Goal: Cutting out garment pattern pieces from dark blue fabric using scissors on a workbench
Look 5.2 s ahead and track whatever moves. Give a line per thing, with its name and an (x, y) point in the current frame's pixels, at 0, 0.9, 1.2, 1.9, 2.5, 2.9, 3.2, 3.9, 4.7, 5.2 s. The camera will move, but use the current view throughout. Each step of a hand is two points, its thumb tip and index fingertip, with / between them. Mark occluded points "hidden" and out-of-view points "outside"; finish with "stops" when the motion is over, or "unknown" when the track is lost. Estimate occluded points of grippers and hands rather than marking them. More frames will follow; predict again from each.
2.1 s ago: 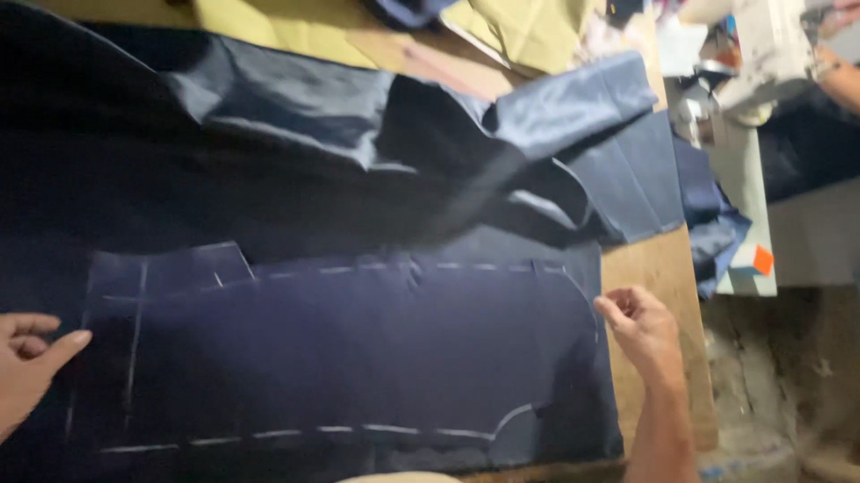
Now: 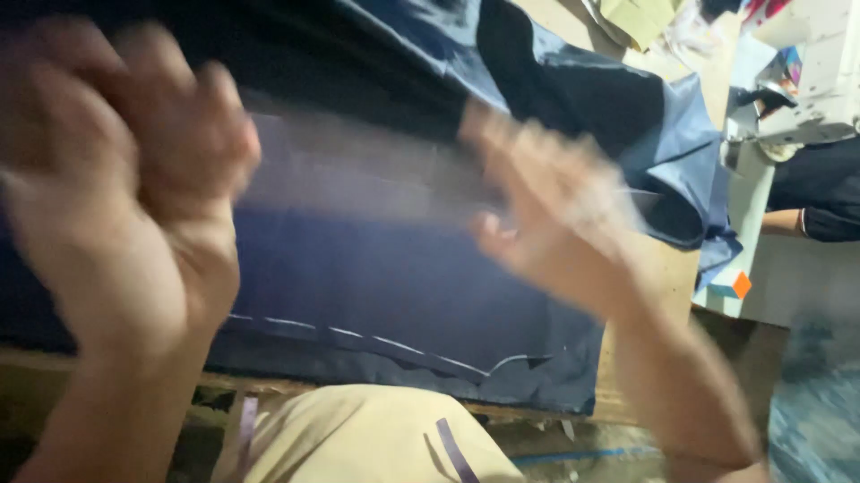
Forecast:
blue-handled scissors: hidden hidden hidden hidden hidden hidden hidden hidden (555, 103) (607, 232)
long brown ruler: (356, 168) (343, 239) stops
large shiny dark blue lining fabric: (376, 81) (376, 81) (376, 81) (376, 81) (376, 81) (376, 81) (376, 81) (471, 120) (468, 179) (560, 140)
left hand: (67, 71)/(105, 71) (282, 319)/(278, 303) unknown
right hand: (487, 200)/(470, 131) (573, 25)/(567, 16) outside (421, 277)/(415, 271) (541, 443)/(538, 437) (658, 418)/(656, 411) (714, 336)/(704, 335) (671, 114)/(665, 103) (563, 103)/(573, 107) unknown

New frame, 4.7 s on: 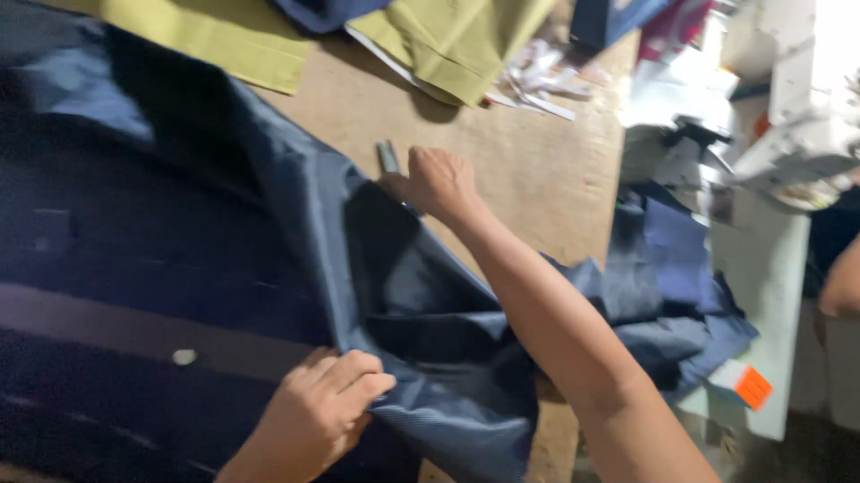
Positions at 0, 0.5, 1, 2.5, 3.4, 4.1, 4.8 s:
blue-handled scissors: (391, 172) (402, 316) outside outside outside outside outside
large shiny dark blue lining fabric: (296, 255) (344, 217) (301, 230) stops
left hand: (373, 401)/(389, 383) (472, 238)/(486, 205) outside outside outside/(282, 437) (207, 479)/(277, 447) (209, 474)/(280, 443)

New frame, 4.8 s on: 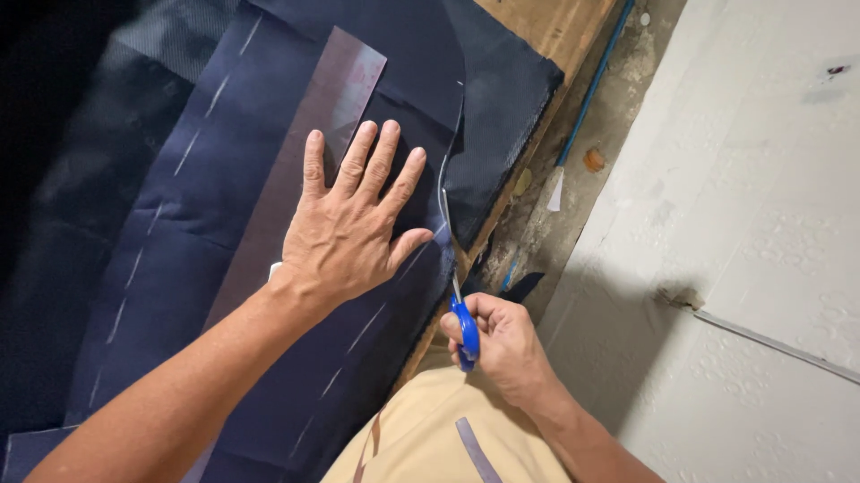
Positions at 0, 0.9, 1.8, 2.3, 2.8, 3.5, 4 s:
blue-handled scissors: (458, 298) (433, 257) (442, 212) (455, 193) (470, 173) (496, 143) (507, 109)
left hand: (433, 238)/(423, 153) (415, 218)/(422, 148) (415, 209)/(421, 141) (415, 211)/(422, 143) (416, 210)/(423, 141) (417, 208)/(427, 140) (417, 203)/(425, 136)
right hand: (444, 320)/(457, 335) (414, 272)/(419, 297) (425, 226)/(426, 257) (437, 207)/(443, 238) (458, 191)/(462, 218) (485, 166)/(501, 191) (498, 135)/(525, 155)

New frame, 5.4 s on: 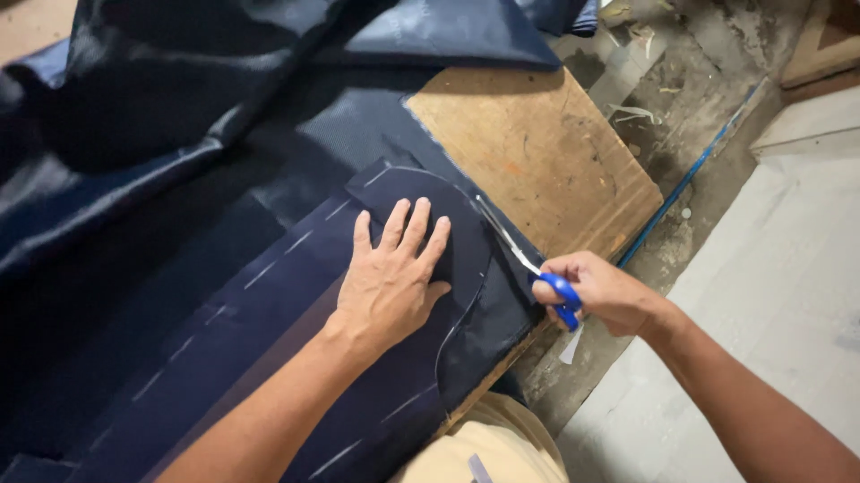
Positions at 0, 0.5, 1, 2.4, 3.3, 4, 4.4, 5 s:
blue-handled scissors: (529, 266) (534, 254) (527, 231) (497, 184) (483, 164) (535, 157) (654, 238) (586, 285)
dark blue lining offcut: hidden hidden hidden hidden hidden (510, 297) (554, 221) (507, 169)
left hand: (445, 293)/(446, 223) (442, 297)/(446, 226) (442, 293)/(446, 220) (442, 292)/(444, 220) (441, 291)/(442, 224) (468, 293)/(469, 238) (544, 226)/(539, 226) (459, 253)/(459, 248)
right hand: (526, 294)/(542, 302) (533, 284)/(549, 284) (534, 257)/(549, 254) (518, 210)/(533, 201) (511, 190)/(528, 173) (559, 190)/(591, 162) (678, 286)/(663, 278) (595, 318)/(593, 321)

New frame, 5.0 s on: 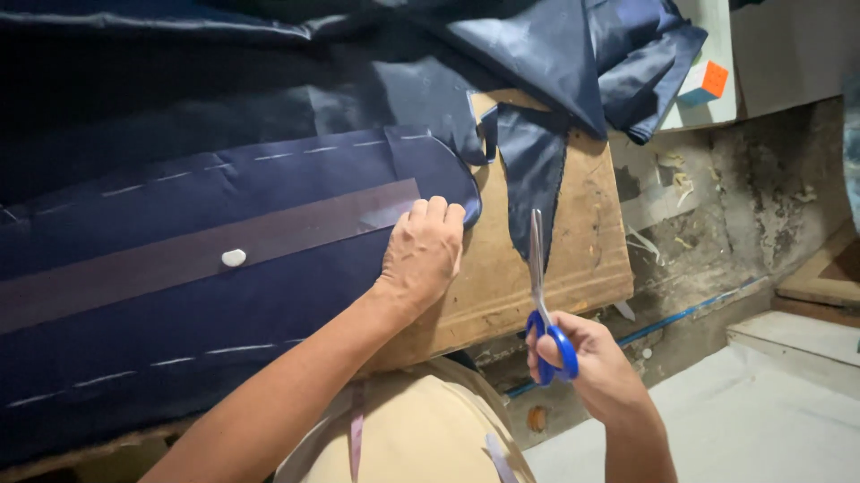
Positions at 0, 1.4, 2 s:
blue-handled scissors: (542, 309) (450, 193) (496, 136)
left hand: (451, 229)/(453, 225) (391, 215)/(389, 209) (453, 213)/(416, 163)
right hand: (534, 338)/(530, 344) (436, 200)/(448, 223) (509, 165)/(525, 152)

